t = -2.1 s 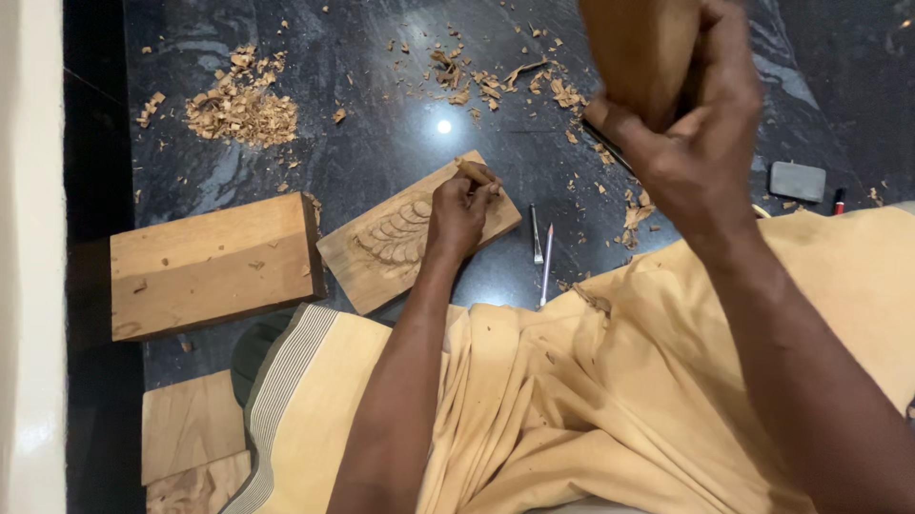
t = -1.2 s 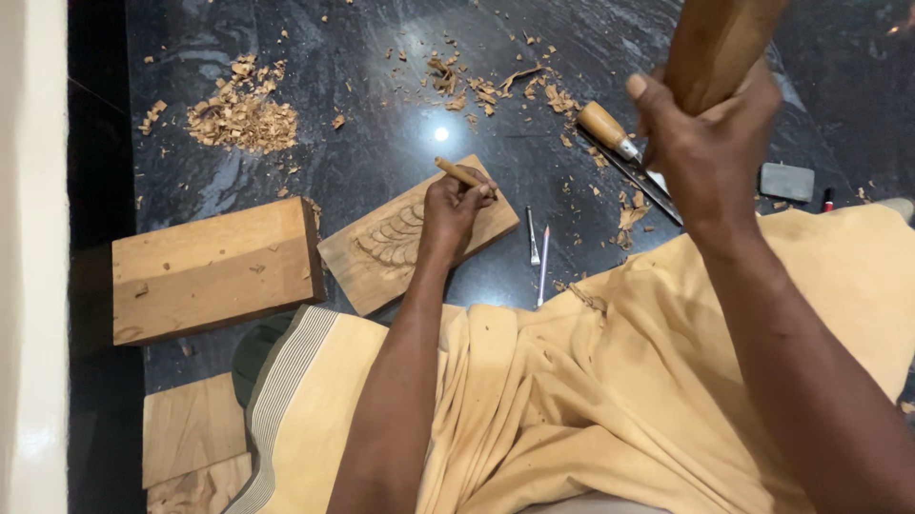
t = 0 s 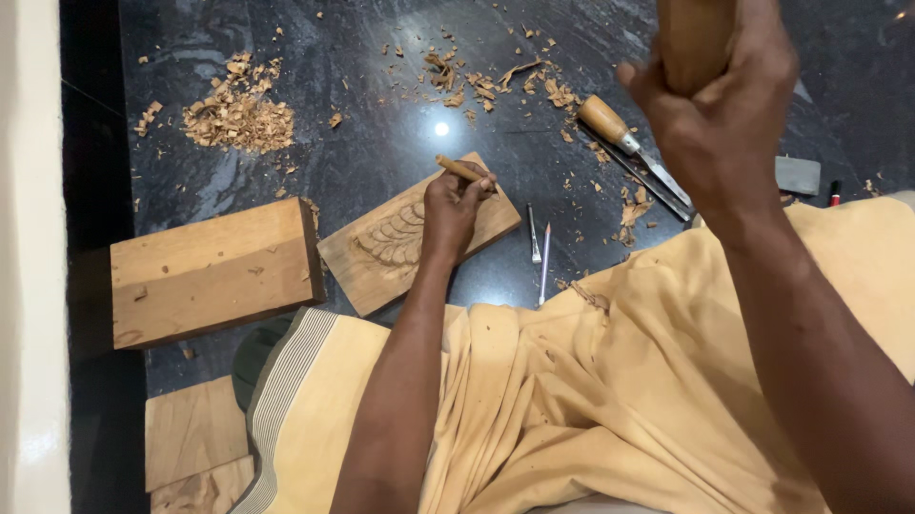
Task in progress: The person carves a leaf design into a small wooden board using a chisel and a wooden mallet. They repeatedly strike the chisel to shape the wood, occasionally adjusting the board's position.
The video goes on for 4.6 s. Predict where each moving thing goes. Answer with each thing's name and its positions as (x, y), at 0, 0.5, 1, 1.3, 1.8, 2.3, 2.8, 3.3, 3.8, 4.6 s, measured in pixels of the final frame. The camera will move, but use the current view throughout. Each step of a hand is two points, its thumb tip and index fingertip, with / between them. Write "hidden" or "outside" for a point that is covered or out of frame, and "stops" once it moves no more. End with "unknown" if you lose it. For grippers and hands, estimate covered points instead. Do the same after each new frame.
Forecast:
wooden block mallet: (696, 36) (640, 28) (566, 99) (628, 62) (477, 86) (647, 62) (704, 28) (664, 21) (593, 87) (687, 40)
left hand: (485, 178)/(488, 178) (495, 179)/(495, 182) (471, 170)/(474, 169) (482, 175)/(485, 175) (490, 177)/(490, 172) (478, 172)/(479, 170) (493, 176)/(495, 177) (489, 174)/(489, 167) (472, 167)/(474, 165) (485, 173)/(489, 172)
right hand: (627, 72)/(673, 38) (584, 60)/(628, 42) (599, 169)/(616, 118) (631, 136)/(673, 90) (560, 136)/(561, 88) (614, 138)/(654, 104) (631, 68)/(681, 54) (608, 59)/(647, 69) (599, 169)/(628, 125) (627, 88)/(671, 32)

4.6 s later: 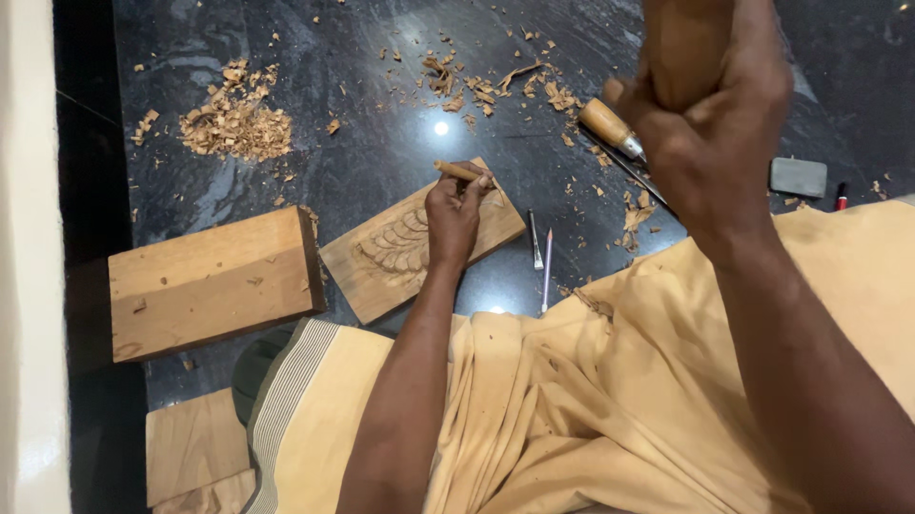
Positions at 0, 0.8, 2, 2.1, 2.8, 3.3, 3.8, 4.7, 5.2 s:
wooden block mallet: (688, 43) (604, 88) (632, 101) (641, 95) (619, 89) (522, 130) (645, 92) (626, 98) (486, 171)
left hand: (483, 177)/(487, 175) (473, 173)/(473, 166) (466, 173)/(469, 171) (470, 176)/(471, 173) (481, 174)/(481, 172) (488, 174)/(485, 179) (470, 175)/(475, 173) (475, 174)/(480, 173) (496, 193)/(488, 175)
right hand: (626, 92)/(671, 35) (601, 170)/(637, 121) (628, 186)/(662, 145) (631, 181)/(666, 139) (612, 173)/(651, 125) (584, 193)/(589, 141) (622, 182)/(657, 146) (611, 188)/(643, 150) (556, 175)/(549, 133)

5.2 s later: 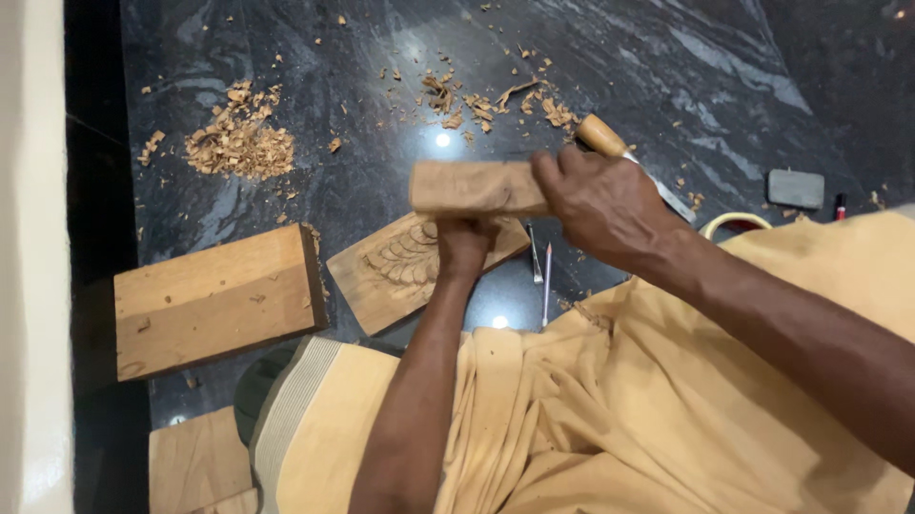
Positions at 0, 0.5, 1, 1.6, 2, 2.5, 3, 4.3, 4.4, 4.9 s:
wooden block mallet: (489, 188) (635, 121) (620, 119) (567, 158) (625, 126) (611, 130) (599, 125) (615, 118) (615, 118) (505, 186)
left hand: (499, 209)/(492, 192) (471, 190)/(473, 185) (480, 191)/(483, 191) (472, 195)/(475, 191) (470, 189)/(473, 184) (474, 189)/(478, 183) (480, 193)/(482, 192) (476, 187)/(479, 182) (476, 187)/(479, 181) (493, 208)/(494, 211)
right hand: (557, 192)/(550, 152) (616, 209)/(649, 165) (605, 201)/(635, 149) (600, 229)/(613, 171) (617, 210)/(643, 157) (607, 214)/(631, 157) (603, 204)/(629, 141) (607, 203)/(638, 136) (607, 203)/(637, 137) (583, 196)/(555, 140)

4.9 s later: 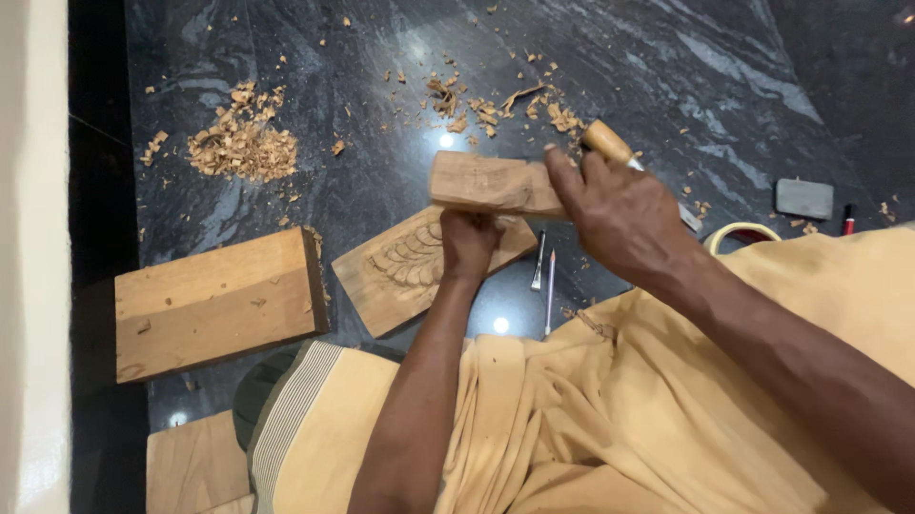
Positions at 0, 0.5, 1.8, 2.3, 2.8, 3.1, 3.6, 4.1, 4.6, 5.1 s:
wooden block mallet: (508, 187) (617, 127) (514, 185) (582, 121) (518, 181) (601, 136) (508, 182) (657, 141) (674, 177) (662, 181)
small chisel with slim wooden handle: (459, 187) (459, 188) hidden (483, 191) (443, 180) (418, 173) (322, 186) (408, 186) (389, 186) (419, 219)
wooden board with carved leaf: (435, 257) (435, 257) (435, 257) (435, 257) (435, 257) (435, 257) (407, 256) (401, 266) stops
left hand: (493, 209)/(495, 211) (477, 187)/(480, 184) (493, 202)/(488, 196) (499, 192)/(500, 195) (499, 203)/(496, 205) (439, 169)/(439, 175) (349, 164)/(348, 159) (444, 174)/(446, 157) (409, 176)/(417, 178) (411, 222)/(413, 198)
right hand: (587, 198)/(559, 141) (617, 210)/(648, 139) (592, 222)/(562, 154) (613, 184)/(633, 115) (592, 223)/(574, 151) (591, 214)/(611, 179) (511, 253)/(519, 221) (617, 211)/(611, 203) (639, 229)/(645, 227) (629, 234)/(635, 236)

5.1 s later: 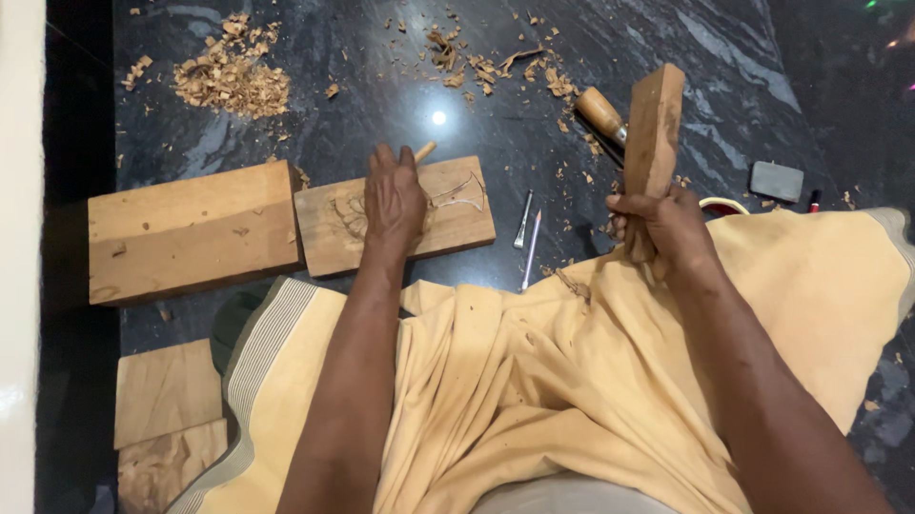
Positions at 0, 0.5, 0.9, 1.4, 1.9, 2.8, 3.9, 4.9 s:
wooden block mallet: (652, 150) (669, 135) (670, 141) (671, 144) (658, 150) (560, 96) (655, 125) (612, 131)
small chisel with slim wooden handle: (415, 160) (369, 179) stops
thin all-metal chisel: (523, 220) (498, 192) (476, 167) (446, 133) (472, 132) (477, 142) (459, 119) (439, 102)
left hand: (403, 173)/(406, 149) (524, 202)/(518, 202) (532, 197)/(534, 198) (459, 139)/(460, 123) (484, 146)/(488, 138) (490, 159)/(496, 157) (473, 137)/(478, 132) (447, 98)/(452, 94)
right hand: (615, 200)/(620, 202) (625, 188)/(631, 194) (625, 185)/(634, 187) (628, 191)/(634, 190) (619, 199)/(625, 197) (575, 169)/(598, 84) (608, 205)/(647, 156) (582, 207)/(606, 154)

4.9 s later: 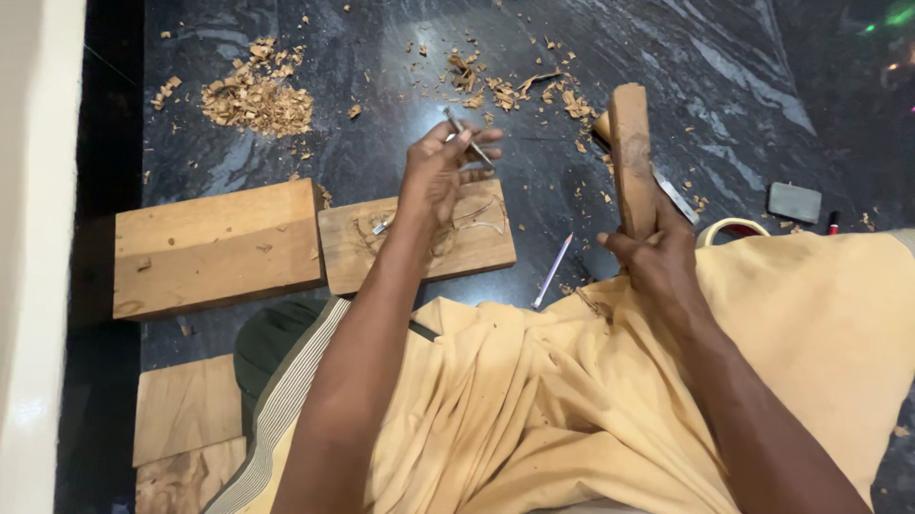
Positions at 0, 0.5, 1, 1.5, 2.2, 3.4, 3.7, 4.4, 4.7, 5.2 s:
wooden block mallet: (632, 164) (630, 169) (638, 165) (665, 147) (575, 198) (658, 171) (654, 173) (647, 182) (647, 191) (645, 190)
thin all-metal chisel: (469, 138) (513, 171) (519, 180) (523, 185) (522, 194) hidden hidden (498, 175) (524, 192) (524, 192)
left hand: (471, 131)/(476, 127) (518, 171)/(522, 172) (523, 180)/(526, 183) (525, 190)/(531, 191) (527, 197)/(528, 200) (552, 217)/(568, 186) (555, 215)/(573, 187) (507, 186)/(495, 194) (532, 197)/(531, 201) (532, 197)/(532, 206)
right hand: (602, 237)/(625, 186) (600, 245)/(630, 184) (604, 237)/(631, 188) (616, 221)/(677, 155) (594, 257)/(609, 191) (618, 235)/(637, 208) (616, 239)/(633, 216) (614, 247)/(631, 222) (613, 260)/(631, 230) (611, 259)/(632, 218)

